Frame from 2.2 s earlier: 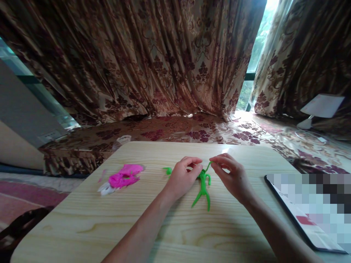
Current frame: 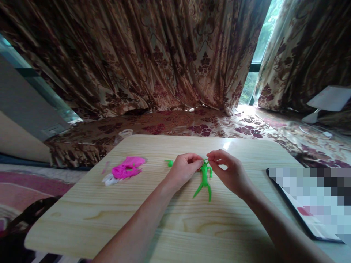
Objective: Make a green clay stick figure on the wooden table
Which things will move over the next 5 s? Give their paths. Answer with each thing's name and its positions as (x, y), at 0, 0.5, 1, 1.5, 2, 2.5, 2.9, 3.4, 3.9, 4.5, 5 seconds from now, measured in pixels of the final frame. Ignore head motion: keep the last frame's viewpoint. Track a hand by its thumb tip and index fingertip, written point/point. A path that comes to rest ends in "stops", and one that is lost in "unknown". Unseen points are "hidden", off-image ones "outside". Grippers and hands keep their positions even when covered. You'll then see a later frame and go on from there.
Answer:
left hand: (204, 162)/(205, 163) (207, 165)/(208, 165) (206, 161)/(207, 162) (207, 161)/(208, 162) (205, 159)/(206, 162) (205, 161)/(207, 163) (204, 161)/(207, 164) (207, 160)/(207, 163) (205, 157)/(207, 165) (205, 158)/(206, 163) (202, 153)/(206, 159)

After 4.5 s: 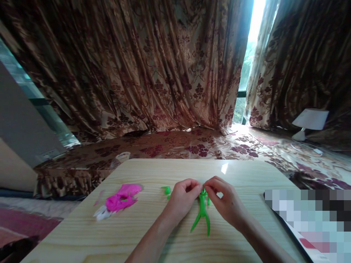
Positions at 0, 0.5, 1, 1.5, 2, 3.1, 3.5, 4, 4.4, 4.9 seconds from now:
thin green clay strip: (203, 190) (202, 185) (203, 187) (204, 186) (203, 187) (203, 188) (203, 188) (191, 182) (185, 184) (184, 186)
left hand: (202, 186)/(203, 190) (199, 181)/(203, 186) (201, 183)/(205, 192) (203, 185)/(205, 190) (201, 183)/(205, 191) (201, 185)/(204, 192) (201, 183)/(205, 189) (192, 183)/(190, 186) (187, 186)/(184, 189) (187, 187)/(185, 187)
right hand: (208, 188)/(205, 191) (209, 188)/(206, 190) (208, 188)/(205, 190) (209, 186)/(204, 185) (209, 187)/(206, 189) (207, 188)/(202, 188) (207, 188)/(202, 189) (211, 185)/(207, 182) (202, 196)/(202, 181) (202, 193)/(200, 181)

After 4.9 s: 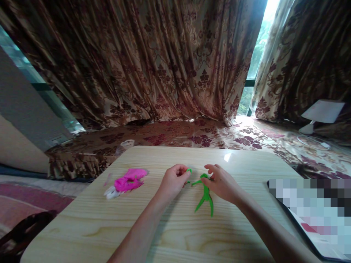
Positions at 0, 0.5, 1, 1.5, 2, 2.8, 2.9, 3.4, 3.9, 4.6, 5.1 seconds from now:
green clay stick figure: (206, 192) (206, 192) (206, 192) (206, 192) (206, 192) (206, 192) (206, 192) (210, 191) (211, 181) stops
thin green clay strip: (189, 171) (189, 173) (194, 176) (197, 176) (200, 175) (191, 168) (191, 167) (190, 170) (193, 171) stops
left hand: (192, 173)/(189, 172) (189, 172)/(188, 169) (195, 175)/(196, 172) (198, 180)/(198, 171) (200, 179)/(201, 176) (192, 172)/(191, 172) (191, 172)/(190, 172) (192, 172)/(190, 172) (194, 173)/(193, 173) stops
right hand: (206, 179)/(204, 168) (199, 185)/(194, 184) (204, 174)/(199, 168) (201, 179)/(197, 175) (205, 173)/(201, 172) (209, 175)/(212, 176) (207, 180)/(212, 181) (206, 179)/(205, 174) (208, 170)/(206, 169) stops

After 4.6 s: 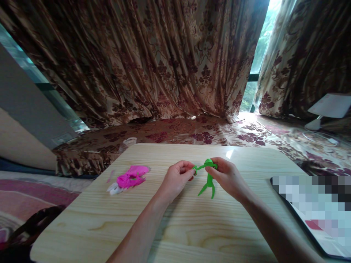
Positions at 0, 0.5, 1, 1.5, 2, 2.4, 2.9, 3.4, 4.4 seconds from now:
green clay stick figure: (210, 178) (210, 179) (210, 179) (209, 178) (209, 178) (209, 178) (209, 178) (208, 178) (208, 188)
right hand: (208, 167)/(206, 167) (207, 168)/(206, 168) (208, 168)/(206, 167) (208, 168)/(206, 167) (207, 167)/(207, 166) (208, 167)/(207, 166) (208, 168)/(206, 167) (207, 168)/(206, 167) (204, 175)/(202, 172)

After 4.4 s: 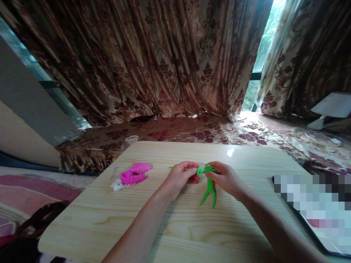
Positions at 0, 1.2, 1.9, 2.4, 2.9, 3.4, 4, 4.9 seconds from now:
left hand: (199, 170)/(200, 168) (204, 174)/(203, 168) (199, 171)/(201, 169) (202, 174)/(202, 171) (197, 172)/(201, 170) (195, 177)/(198, 174) (195, 174)/(197, 175) (194, 169)/(194, 168)
right hand: (207, 172)/(204, 169) (205, 174)/(199, 171) (207, 172)/(203, 173) (207, 171)/(201, 169) (202, 177)/(198, 174) stops

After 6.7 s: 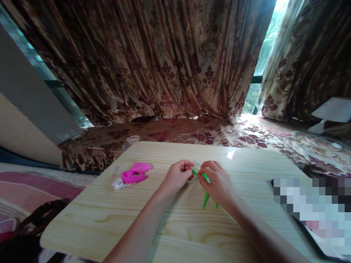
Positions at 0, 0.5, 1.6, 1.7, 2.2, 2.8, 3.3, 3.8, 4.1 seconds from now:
thin green clay strip: (194, 172) (195, 172) (189, 172) (181, 167) (182, 169) (182, 170) (184, 171) (182, 167) (187, 171)
left hand: (193, 172)/(194, 166) (196, 167)/(199, 169) (190, 174)/(194, 173) (187, 169)/(189, 168) (186, 162)/(190, 164) (191, 172)/(193, 175) (194, 171)/(196, 177) (192, 163)/(195, 168) (200, 170)/(200, 172)
right hand: (202, 175)/(199, 174) (201, 176)/(199, 174) (198, 177)/(195, 177) (198, 178)/(196, 178) (199, 178)/(194, 179) (209, 174)/(206, 165) (207, 173)/(204, 163) (211, 166)/(210, 159) (209, 166)/(208, 160)

